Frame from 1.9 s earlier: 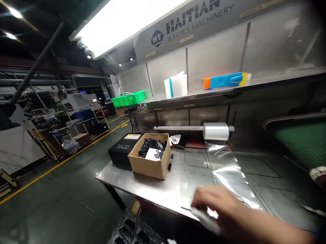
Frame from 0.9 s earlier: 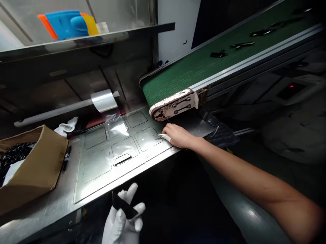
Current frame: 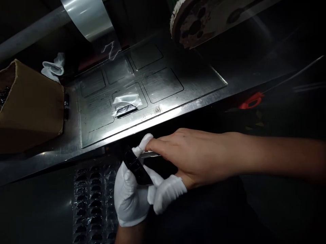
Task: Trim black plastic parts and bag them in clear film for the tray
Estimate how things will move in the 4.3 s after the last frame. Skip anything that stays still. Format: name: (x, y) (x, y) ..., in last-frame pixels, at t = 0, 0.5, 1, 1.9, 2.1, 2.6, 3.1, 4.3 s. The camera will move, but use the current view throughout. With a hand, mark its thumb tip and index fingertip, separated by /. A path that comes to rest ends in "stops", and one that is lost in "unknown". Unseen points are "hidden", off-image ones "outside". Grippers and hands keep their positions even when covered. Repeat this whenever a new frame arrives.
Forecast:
black plastic part: (135, 166) (138, 163) (139, 161) (148, 162) (148, 162) (146, 162) (142, 161) (135, 157)
slim metal utility knife: (152, 155) (151, 153) (154, 157) (156, 146) (158, 146) (154, 146) (152, 155) (157, 160)
left hand: (124, 170)/(137, 148) (128, 164)/(141, 146) (131, 161)/(143, 145) (143, 163)/(153, 150) (144, 161)/(151, 148) (139, 161)/(150, 148) (141, 161)/(147, 147) (130, 155)/(134, 144)
right hand: (161, 192)/(147, 154) (159, 179)/(156, 153) (160, 174)/(165, 158) (168, 140)/(148, 136) (164, 135)/(151, 134) (172, 139)/(161, 139) (171, 147)/(163, 147) (170, 153)/(171, 157)

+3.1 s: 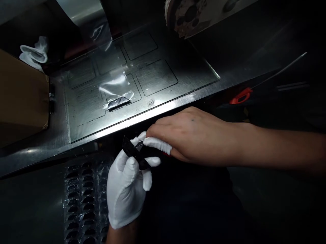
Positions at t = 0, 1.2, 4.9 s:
black plastic part: (134, 153) (127, 149) hidden
slim metal utility knife: (142, 143) (147, 150) hidden
left hand: (133, 154)/(140, 140) (122, 148)/(126, 137) unknown
right hand: (163, 139)/(156, 140) (163, 146)/(164, 149) unknown

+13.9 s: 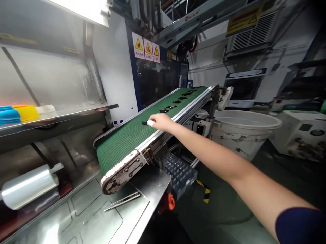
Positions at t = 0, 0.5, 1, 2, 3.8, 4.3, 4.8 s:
black plastic part: (146, 123) (145, 122) outside outside hidden hidden hidden
slim metal utility knife: (123, 201) (123, 201) (123, 201) (123, 201) (123, 201) (123, 201) (116, 212)
right hand: (150, 124)/(149, 123) (143, 118)/(145, 116) outside outside unknown

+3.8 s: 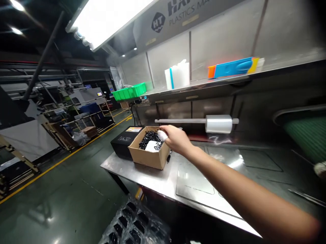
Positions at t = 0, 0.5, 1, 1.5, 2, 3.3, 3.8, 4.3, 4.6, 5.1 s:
slim metal utility knife: (309, 198) (309, 198) (310, 214) outside outside outside outside outside outside outside
right hand: (166, 136)/(163, 133) (284, 236)/(269, 226) outside outside outside outside outside outside outside outside

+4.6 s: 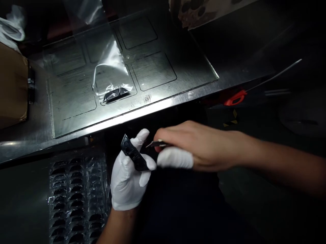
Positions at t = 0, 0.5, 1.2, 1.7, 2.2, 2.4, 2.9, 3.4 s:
black plastic part: (134, 153) (138, 161) (140, 159) (143, 162) (112, 153) (116, 153) (120, 153) (114, 154)
slim metal utility knife: (158, 144) (143, 139) (146, 136) (146, 142) (141, 146) (139, 148) (144, 150) (138, 146)
left hand: (126, 155)/(137, 141) (134, 161)/(142, 147) (137, 155)/(148, 147) (141, 156)/(153, 152) (108, 155)/(111, 143) (110, 154)/(113, 142) (115, 152)/(119, 143) (115, 154)/(110, 145)
right hand: (158, 158)/(158, 149) (163, 136)/(137, 131) (160, 130)/(145, 130) (157, 135)/(157, 137) unknown

